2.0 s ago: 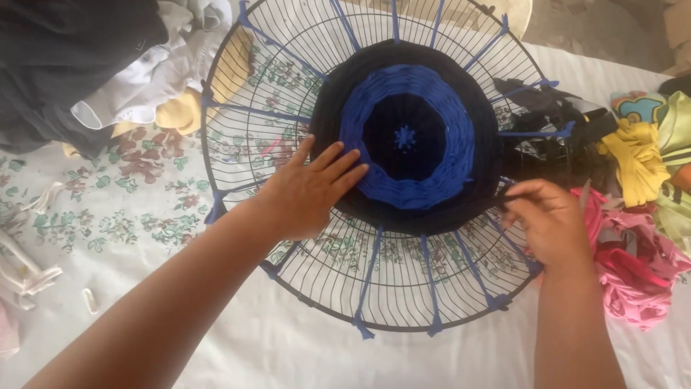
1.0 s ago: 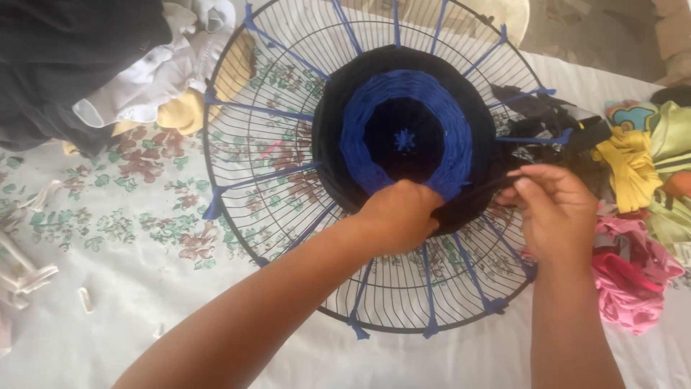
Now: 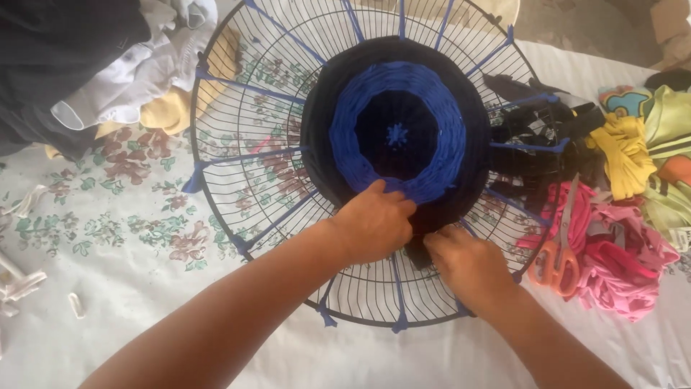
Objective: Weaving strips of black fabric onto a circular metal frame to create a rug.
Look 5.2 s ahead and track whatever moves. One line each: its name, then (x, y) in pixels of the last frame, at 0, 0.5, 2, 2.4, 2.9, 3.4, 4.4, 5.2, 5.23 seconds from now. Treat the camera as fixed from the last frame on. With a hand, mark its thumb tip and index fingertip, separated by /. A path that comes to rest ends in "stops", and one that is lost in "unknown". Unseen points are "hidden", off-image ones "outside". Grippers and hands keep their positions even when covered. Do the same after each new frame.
black fabric strip, partly woven: (419, 251) (407, 248) (384, 252) (423, 216) (463, 213) (441, 184) (446, 190) (446, 202) (447, 203)
left hand: (394, 239)/(388, 238) (383, 235)/(380, 236) (375, 235)/(368, 232) (376, 237)/(392, 236) (379, 221)/(398, 214) (431, 197)/(425, 179) (439, 190)/(443, 180) (440, 204)/(435, 197) (440, 204)/(437, 199)
right hand: (426, 251)/(424, 243) (432, 249)/(424, 242) (402, 266)/(396, 258) (447, 227)/(447, 220) (454, 232)/(448, 227) (439, 207)/(450, 186) (452, 195)/(446, 187) (456, 211)/(456, 208) (457, 211)/(457, 207)

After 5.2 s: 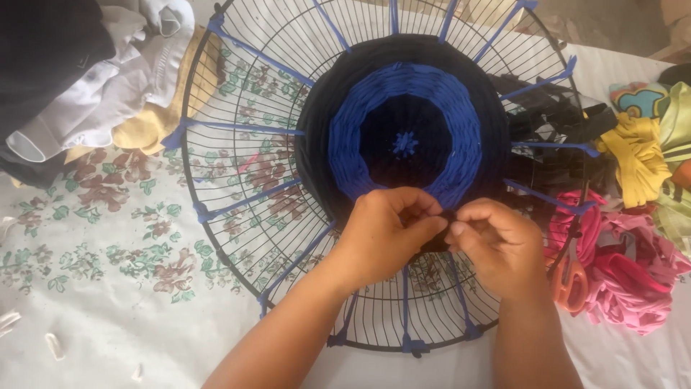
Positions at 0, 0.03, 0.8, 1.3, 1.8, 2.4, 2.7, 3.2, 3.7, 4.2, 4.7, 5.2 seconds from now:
black fabric strip, partly woven: (447, 218) (449, 218) (453, 212) (444, 215) (461, 223) (443, 198) (436, 195) (438, 194) (420, 188) (413, 191) (429, 218) (429, 218)
long loose black fabric strip: hidden hidden hidden hidden hidden hidden (583, 179) (605, 172) (503, 207) (483, 197) (496, 214) (461, 231)
left hand: (441, 223)/(436, 214) (442, 222)/(437, 215) (442, 224)/(443, 210) (441, 223)/(451, 225) (457, 242)/(466, 233) (453, 231)/(454, 194) (442, 219)/(443, 187) (443, 220)/(444, 184) (436, 206)/(430, 178) (429, 215)/(424, 187) (444, 246)/(443, 221) (455, 254)/(449, 218)
right hand: (457, 226)/(457, 223) (459, 226)/(459, 222) (460, 219)/(459, 215) (454, 222)/(446, 220) (476, 199)/(470, 206) (608, 162)/(601, 165) (589, 180)/(593, 176) (632, 173)/(629, 175) (410, 270)/(402, 258) (451, 226)/(446, 200) (539, 189)/(536, 183) (445, 243)/(453, 218)

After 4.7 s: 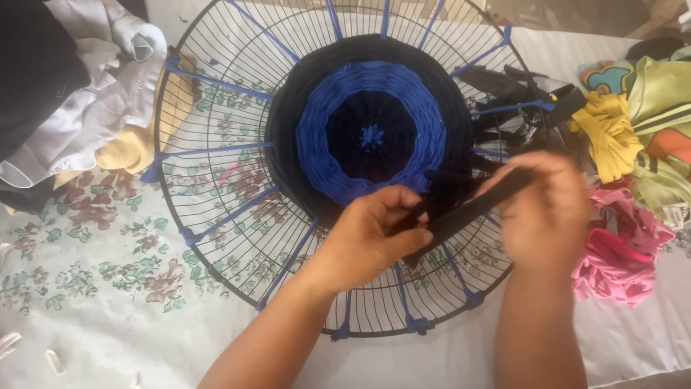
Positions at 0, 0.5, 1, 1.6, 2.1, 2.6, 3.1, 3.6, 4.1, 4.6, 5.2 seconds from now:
black fabric strip, partly woven: (412, 214) (412, 214) (367, 177) (401, 201) (366, 183) (398, 204) (390, 203) (383, 189) (409, 193) (401, 193) (402, 192)
long loose black fabric strip: (475, 206) (444, 224) (459, 183) (463, 209) (431, 212) (436, 227) (479, 189) (454, 177) stops
left hand: (428, 239)/(426, 216) (438, 246)/(431, 212) (385, 183)/(377, 177) (422, 206)/(416, 205) (396, 200)/(373, 189) (421, 221)/(408, 209) (408, 215)/(393, 211) (406, 203)/(395, 195) (417, 204)/(418, 191) (419, 218)/(410, 190) (430, 218)/(411, 188)
right hand: (515, 180)/(511, 175) (430, 237)/(435, 212) (512, 187)/(513, 173) (427, 291)/(414, 283) (475, 256)/(456, 261) (427, 229)/(426, 196) (567, 157)/(562, 149) (488, 209)/(485, 182) (465, 219)/(463, 209) (447, 225)/(450, 216) (436, 224)/(437, 206)

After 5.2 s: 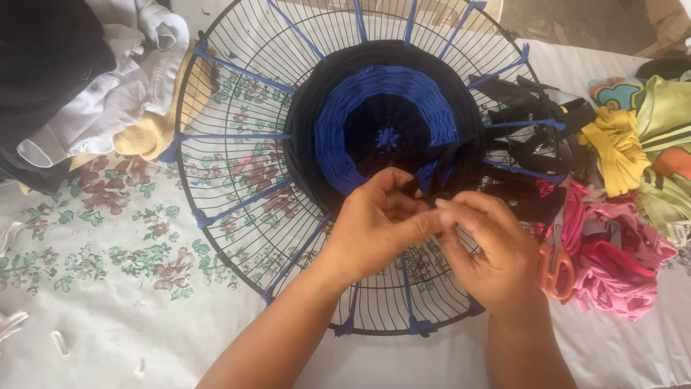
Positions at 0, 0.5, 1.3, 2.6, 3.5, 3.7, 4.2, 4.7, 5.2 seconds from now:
black fabric strip, partly woven: (409, 188) (408, 187) (413, 190) (422, 196) (414, 188) (415, 191) (425, 202) stops
left hand: (437, 214)/(418, 184) (423, 212)/(418, 190) (432, 216)/(419, 188) (446, 233)/(435, 202) (441, 219)/(426, 187) (440, 217)/(423, 189) (449, 224)/(435, 199) (450, 225)/(434, 194) (442, 222)/(433, 203)
right hand: (443, 221)/(445, 203) (461, 214)/(453, 209) (448, 215)/(444, 202) (450, 231)/(450, 226) (462, 220)/(466, 212) (463, 213)/(470, 205) (468, 218)/(468, 208) (477, 235)/(462, 220) (476, 225)/(472, 221)

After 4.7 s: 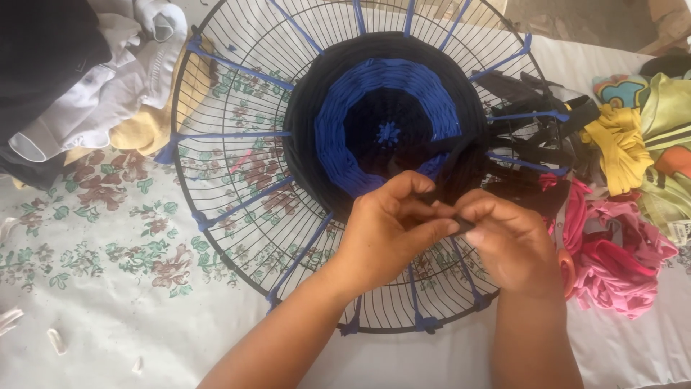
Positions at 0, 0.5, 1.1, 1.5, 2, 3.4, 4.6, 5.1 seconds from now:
black fabric strip, partly woven: (426, 198) (427, 197) (408, 183) (409, 188) (415, 190) (425, 209) (423, 192) (433, 212)
left hand: (451, 224)/(435, 193) (442, 222)/(433, 203) (430, 204)/(414, 188) (433, 206)/(420, 192) (435, 207)/(423, 186) (443, 212)/(429, 200) (415, 190)/(422, 189) (428, 217)/(431, 201)
right hand: (477, 234)/(462, 219) (476, 225)/(472, 220) (458, 221)/(460, 209) (462, 220)/(449, 198) (451, 227)/(448, 212) (457, 209)/(451, 200) (463, 212)/(460, 205) (444, 224)/(445, 218)

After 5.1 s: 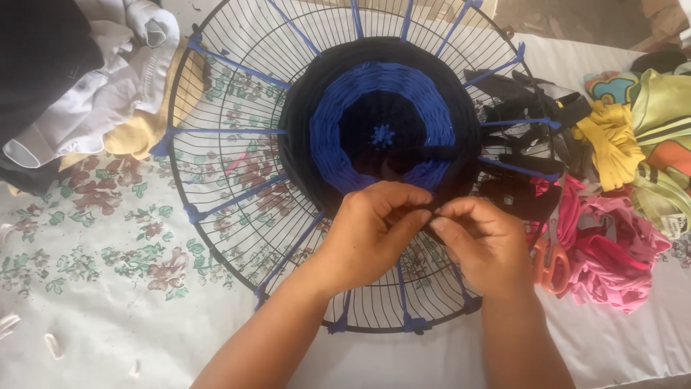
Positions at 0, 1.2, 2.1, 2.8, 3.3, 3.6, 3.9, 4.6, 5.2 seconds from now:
black fabric strip, partly woven: (428, 211) (435, 221) (428, 223) (430, 221) (422, 231) (423, 230) (437, 229) (431, 238) (438, 224)
left hand: (422, 216)/(425, 199) (429, 219)/(434, 214) (426, 216)/(429, 215) (433, 230)/(434, 216) (421, 236)/(424, 233) (418, 235)/(419, 237) (436, 237)/(436, 223) (432, 251)/(435, 244) (434, 223)/(453, 215)
right hand: (439, 223)/(440, 216) (449, 226)/(450, 213) (438, 234)/(438, 226) (434, 233)/(442, 225) (433, 242)/(438, 234) (430, 241)/(433, 228) (446, 232)/(449, 222) (443, 240)/(449, 235) (470, 239)/(467, 225)

